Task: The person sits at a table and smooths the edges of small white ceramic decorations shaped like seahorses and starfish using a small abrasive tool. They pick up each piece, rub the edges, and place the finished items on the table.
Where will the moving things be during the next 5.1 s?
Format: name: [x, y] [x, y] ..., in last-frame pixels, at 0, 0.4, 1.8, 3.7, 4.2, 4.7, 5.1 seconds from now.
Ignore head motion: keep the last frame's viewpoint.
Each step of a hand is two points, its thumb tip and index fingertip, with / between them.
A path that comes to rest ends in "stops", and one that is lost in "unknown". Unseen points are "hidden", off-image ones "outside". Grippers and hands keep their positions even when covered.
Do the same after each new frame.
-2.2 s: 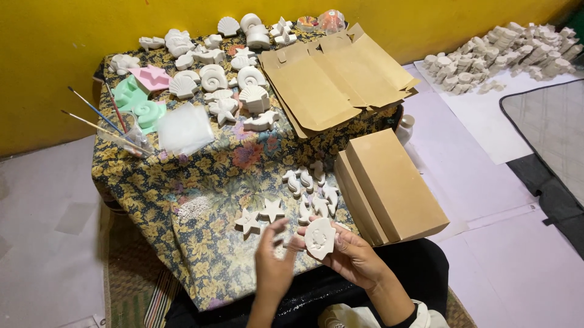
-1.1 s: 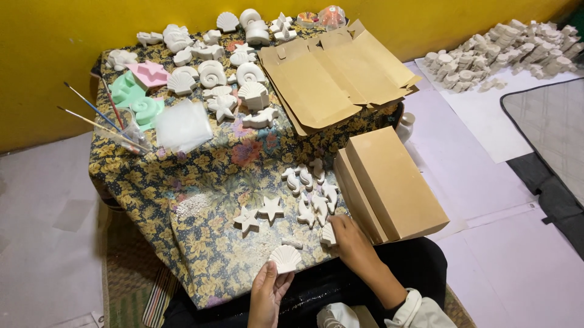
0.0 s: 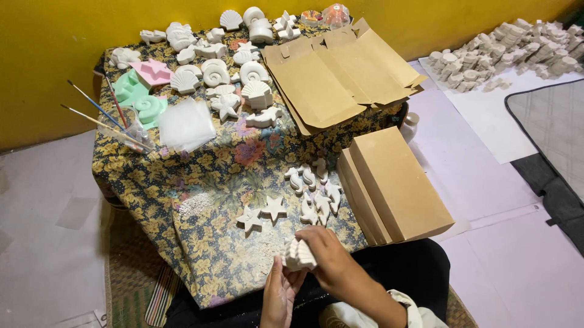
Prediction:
white ceramic scallop shell: [291, 256] [295, 261] [273, 143] [239, 55] stops
white ceramic scallop shell: [303, 254] [303, 257] [278, 128] [238, 50] stops
left hand: [275, 260]/[296, 253] [282, 262]/[298, 269] [194, 271]/[195, 248] unknown
right hand: [310, 257]/[296, 235] [314, 264]/[300, 239] [281, 152]/[265, 112] [252, 66]/[246, 37] [221, 58]/[225, 57] [222, 126]/[215, 115] [266, 177]/[261, 169]

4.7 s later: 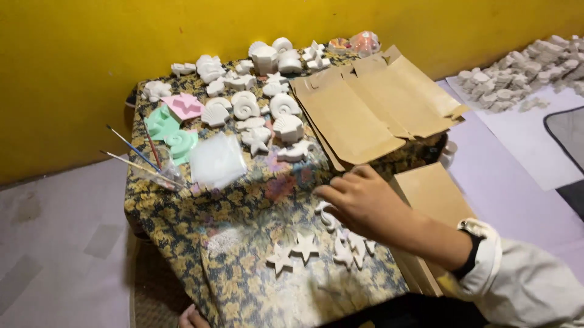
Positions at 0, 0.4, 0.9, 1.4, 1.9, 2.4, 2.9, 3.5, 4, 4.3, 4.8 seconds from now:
white ceramic star: [279, 258] [279, 258] [279, 258] outside outside outside outside outside outside stops
small gray abrasive stick: hidden [368, 279] [401, 317] outside outside outside outside outside outside outside outside
left hand: [196, 298]/[197, 296] [234, 300]/[231, 298] [298, 301]/[292, 291] [362, 308]/[345, 278] [350, 315]/[329, 285] [323, 304]/[343, 289] [330, 313]/[356, 305] stops
right hand: [331, 200]/[325, 182] [378, 287]/[375, 270] [402, 326]/[403, 310] outside outside outside outside outside outside outside outside

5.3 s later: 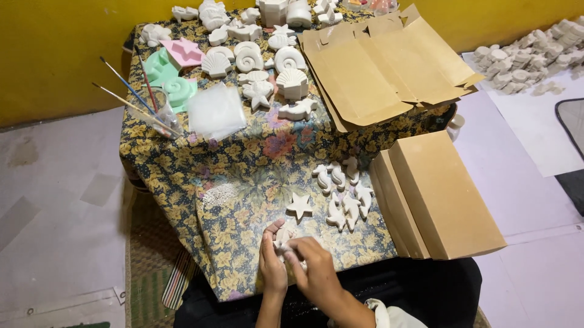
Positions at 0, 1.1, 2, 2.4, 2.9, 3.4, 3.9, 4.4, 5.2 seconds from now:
small gray abrasive stick: [286, 250] [285, 249] [291, 250] [295, 244] [293, 252] [297, 240] [295, 245] [285, 259] [286, 261]
left hand: [265, 238]/[284, 222] [268, 238]/[284, 221] [268, 238]/[288, 224] [272, 241]/[292, 230] [272, 242]/[294, 233] [273, 241]/[293, 230] [272, 241]/[291, 230] [268, 238]/[289, 226] [269, 238]/[289, 226]
right hand: [288, 254]/[285, 245] [291, 252]/[287, 243] [293, 254]/[291, 243] [295, 250]/[292, 240] [293, 253]/[290, 243] [296, 246]/[293, 239] [294, 253]/[291, 244] [292, 263]/[289, 255] [291, 267]/[287, 258]

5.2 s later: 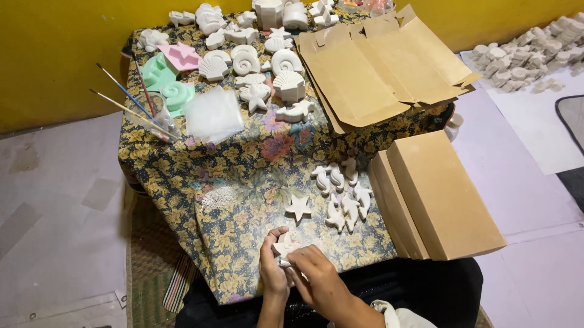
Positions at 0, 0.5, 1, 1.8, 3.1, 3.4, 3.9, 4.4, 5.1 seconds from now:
small gray abrasive stick: [286, 262] [295, 244] [291, 254] [287, 262] [299, 242] [298, 243] [298, 246] [291, 256] [297, 245]
left hand: [269, 240]/[289, 227] [271, 240]/[291, 228] [273, 243]/[291, 230] [271, 242]/[292, 231] [272, 243]/[284, 232] [273, 248]/[281, 233] stops
right hand: [291, 268]/[286, 259] [296, 255]/[293, 246] [294, 261]/[289, 252] [291, 268]/[288, 259] [299, 252]/[299, 241] [297, 252]/[298, 246] [297, 254]/[297, 244] [295, 263]/[294, 252] [297, 255]/[297, 247]

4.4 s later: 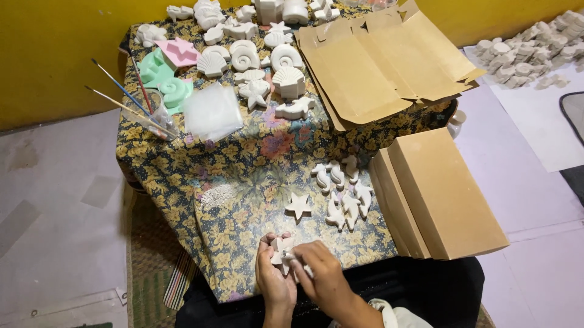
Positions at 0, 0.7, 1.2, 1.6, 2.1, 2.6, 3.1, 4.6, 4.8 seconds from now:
small gray abrasive stick: [290, 256] [297, 245] [308, 231] [294, 252] [290, 256] stops
left hand: [272, 251]/[277, 236] [273, 251]/[278, 236] [270, 252]/[273, 237] [265, 248]/[273, 233] [260, 254]/[273, 258] [260, 257]/[272, 261] [263, 251]/[278, 248] [258, 238]/[283, 243] [255, 238]/[280, 244]
right hand: [294, 263]/[293, 252] [296, 255]/[296, 247] [308, 240]/[307, 236] [298, 260]/[295, 250] [295, 262]/[293, 250] [292, 265]/[291, 258] [293, 266]/[292, 254] [295, 262]/[293, 253] [298, 262]/[292, 254]

